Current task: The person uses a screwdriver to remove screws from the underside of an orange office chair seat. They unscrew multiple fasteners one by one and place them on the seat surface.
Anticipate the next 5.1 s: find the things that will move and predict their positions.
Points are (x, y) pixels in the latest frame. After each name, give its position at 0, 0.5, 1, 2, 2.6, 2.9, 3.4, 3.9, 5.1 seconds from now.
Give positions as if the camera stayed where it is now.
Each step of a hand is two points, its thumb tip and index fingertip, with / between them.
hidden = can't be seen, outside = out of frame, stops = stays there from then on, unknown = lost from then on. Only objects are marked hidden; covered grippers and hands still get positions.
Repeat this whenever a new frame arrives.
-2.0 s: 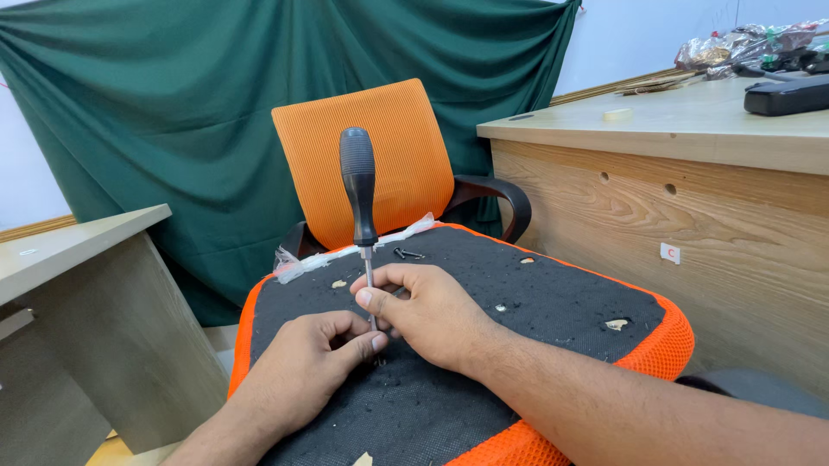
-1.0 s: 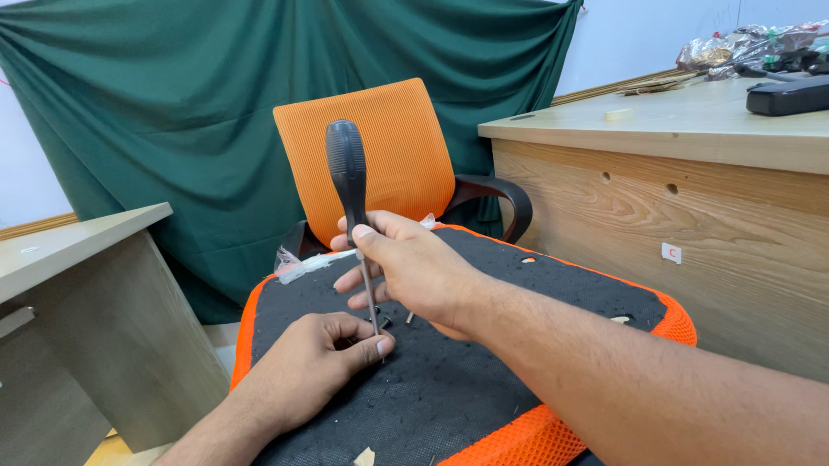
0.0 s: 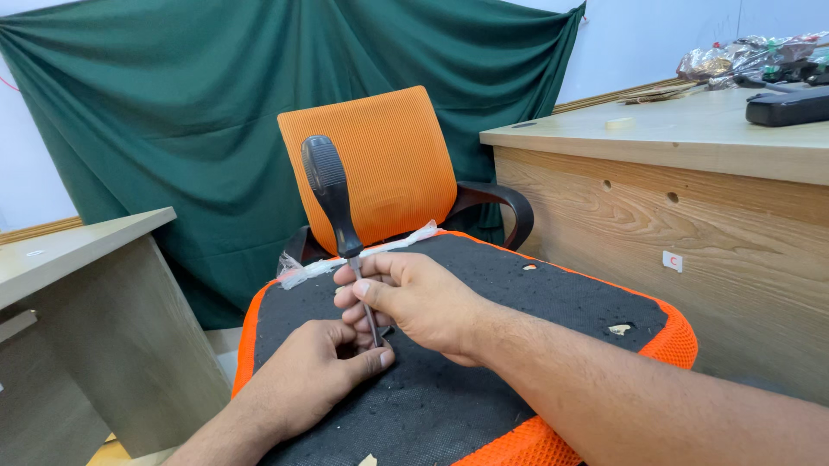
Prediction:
black-handled screwdriver: (348, 242) (399, 227) (413, 241) (404, 242) (400, 243) (399, 243) (398, 244) (398, 239) (368, 243)
left hand: (397, 355)/(367, 374) (394, 360)/(398, 354) (393, 365)/(383, 349) (398, 360)/(387, 359) (397, 364)/(385, 348) (396, 362)/(408, 355) (406, 367)/(391, 352) (403, 364)/(383, 357) (394, 351)/(382, 356)
right hand: (355, 281)/(337, 284) (389, 270)/(382, 266) (404, 277)/(399, 285) (398, 281)/(398, 295) (393, 282)/(391, 292) (392, 282)/(391, 292) (392, 283)/(390, 294) (385, 279)/(379, 289) (371, 294)/(363, 298)

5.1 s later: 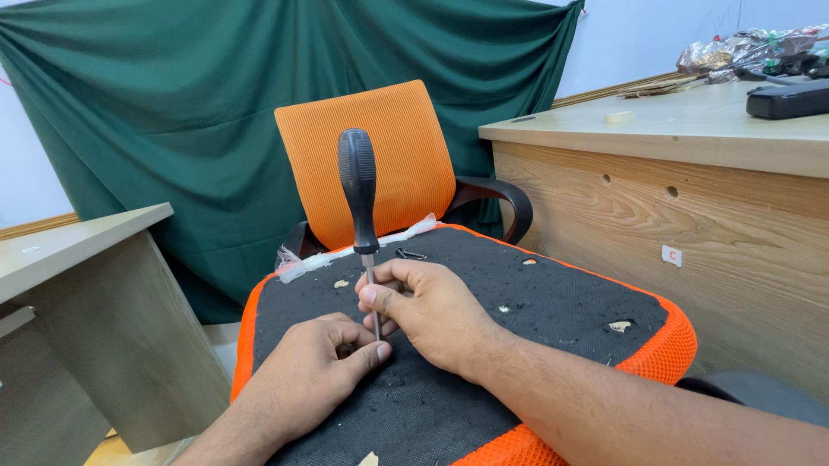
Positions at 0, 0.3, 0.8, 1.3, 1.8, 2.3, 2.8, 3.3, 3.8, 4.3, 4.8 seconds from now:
black-handled screwdriver: (365, 238) (368, 238) (360, 238) (366, 236) (378, 236) (387, 235) stops
left hand: (391, 346)/(379, 351) (390, 345)/(379, 349) (396, 351)/(380, 357) (393, 348)/(381, 351) (395, 352)/(368, 356) (394, 358)/(370, 361) (390, 360)/(396, 356) (382, 367)/(394, 358) (386, 362)/(384, 349) (390, 359)/(384, 348) (393, 357)/(372, 363)
right hand: (368, 290)/(360, 293) (364, 295)/(355, 294) (362, 298)/(358, 291) (370, 287)/(357, 285) (375, 281)/(363, 275) (381, 281)/(371, 279) (386, 282)/(377, 282) (387, 283)/(378, 285) stops

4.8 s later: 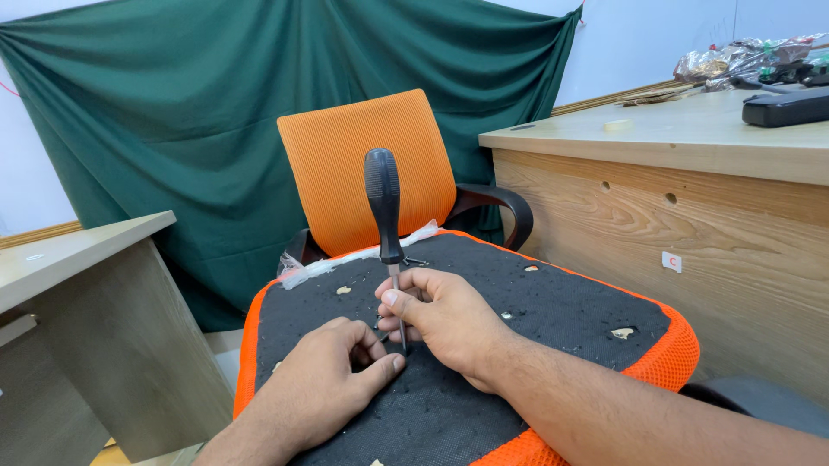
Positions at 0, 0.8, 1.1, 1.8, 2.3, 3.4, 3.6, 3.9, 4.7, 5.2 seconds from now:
black-handled screwdriver: (391, 250) (394, 249) (400, 246) (391, 251) (353, 261) (352, 260) (363, 253) stops
left hand: (394, 367)/(373, 373) (390, 369)/(374, 370) (382, 369)/(386, 364) (399, 365)/(377, 364) (397, 366)/(372, 371) (358, 350)/(344, 327) (355, 351)/(348, 331) (359, 346)/(351, 332) stops
right hand: (388, 292)/(379, 299) (391, 294)/(381, 298) (390, 293)/(382, 294) (380, 296)/(381, 309) (357, 316)/(360, 316) (358, 321)/(359, 312) (369, 314)/(355, 303) (359, 324)/(360, 311) (360, 328)/(356, 313) (362, 318)/(351, 311)

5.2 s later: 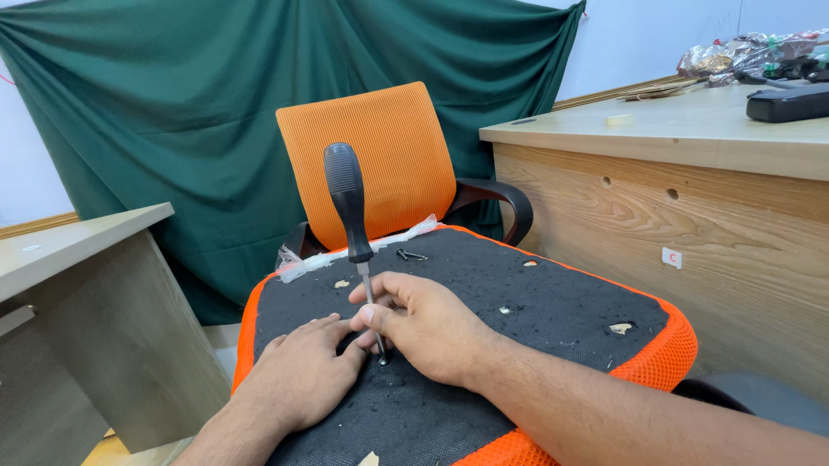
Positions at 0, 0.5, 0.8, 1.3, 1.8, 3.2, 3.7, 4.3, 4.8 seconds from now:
left hand: (361, 341)/(355, 329) (363, 337)/(351, 329) (362, 340)/(353, 329) (362, 342)/(349, 332) (362, 340)/(351, 330) (365, 338)/(349, 330) (361, 341)/(349, 328) (364, 337)/(355, 327) (388, 358)/(373, 352)
right hand: (363, 310)/(351, 303) (363, 316)/(357, 303) (358, 325)/(364, 319) (363, 322)/(365, 314) (362, 322)/(364, 310) (362, 319)/(356, 302) (367, 319)/(354, 304) (371, 321)/(359, 310) (366, 326)/(363, 317)

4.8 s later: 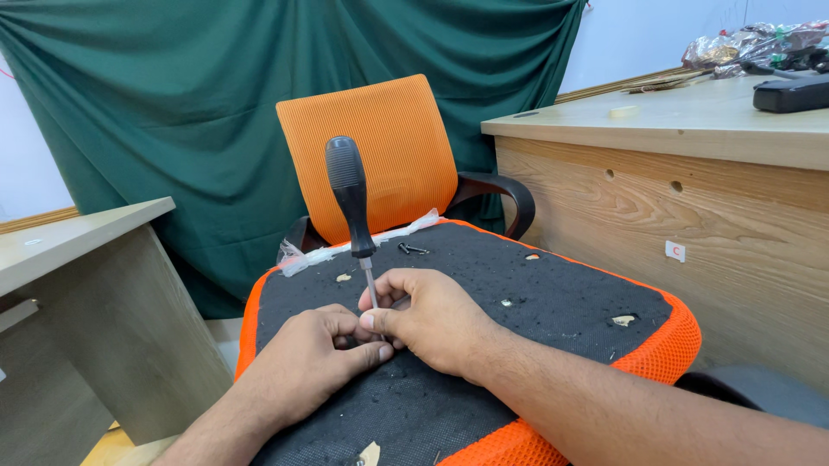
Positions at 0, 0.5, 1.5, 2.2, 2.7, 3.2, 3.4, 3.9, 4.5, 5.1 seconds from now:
black-handled screwdriver: (361, 242) (385, 232) (375, 235) (372, 237) (367, 236) (379, 239) (369, 237) (358, 240) (381, 236) (373, 236)
right hand: (368, 319)/(366, 310) (379, 220)/(360, 230) (371, 234)/(360, 243) (370, 244)/(358, 242) (375, 239)/(351, 242) (371, 231)/(348, 236) (359, 245)/(348, 243) (347, 248)/(333, 247) (370, 239)/(354, 241) (363, 247)/(355, 247)

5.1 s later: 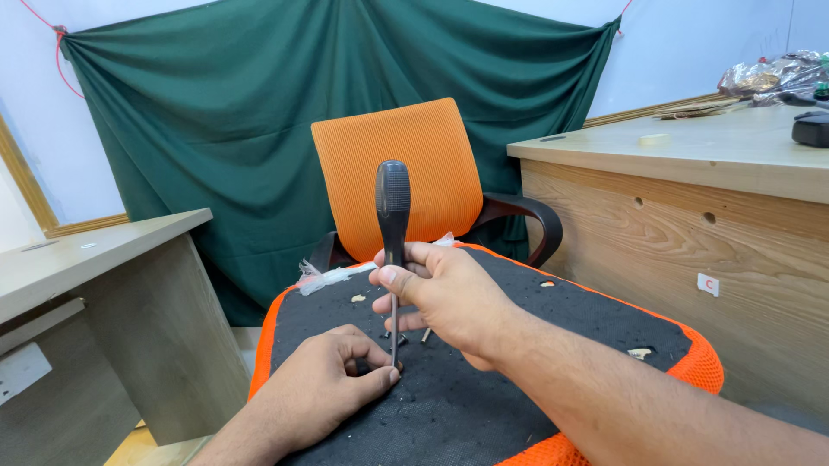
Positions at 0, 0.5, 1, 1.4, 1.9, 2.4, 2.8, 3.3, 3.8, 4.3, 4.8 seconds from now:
black-handled screwdriver: (394, 259) (423, 262) (439, 270) (496, 290) (490, 279) (479, 283) (485, 286) (468, 292) (470, 289) (470, 295) (467, 296)
left hand: (399, 376)/(388, 375) (398, 378)/(387, 376) (387, 379)/(390, 369) (389, 363)/(381, 331) (386, 343)/(393, 338) (376, 341)/(371, 337) (415, 391)/(403, 389) (407, 375)/(401, 367) (391, 357)/(391, 353) (402, 373)/(397, 365) (378, 417)/(375, 410)
right hand: (384, 269)/(376, 269) (388, 206)/(416, 244) (420, 216)/(432, 246) (509, 240)/(493, 271) (513, 233)/(477, 270) (501, 232)/(469, 278) (496, 226)/(472, 274) (461, 248)/(458, 280) (463, 260)/(459, 279) (463, 265)/(459, 284) (460, 267)/(458, 289)

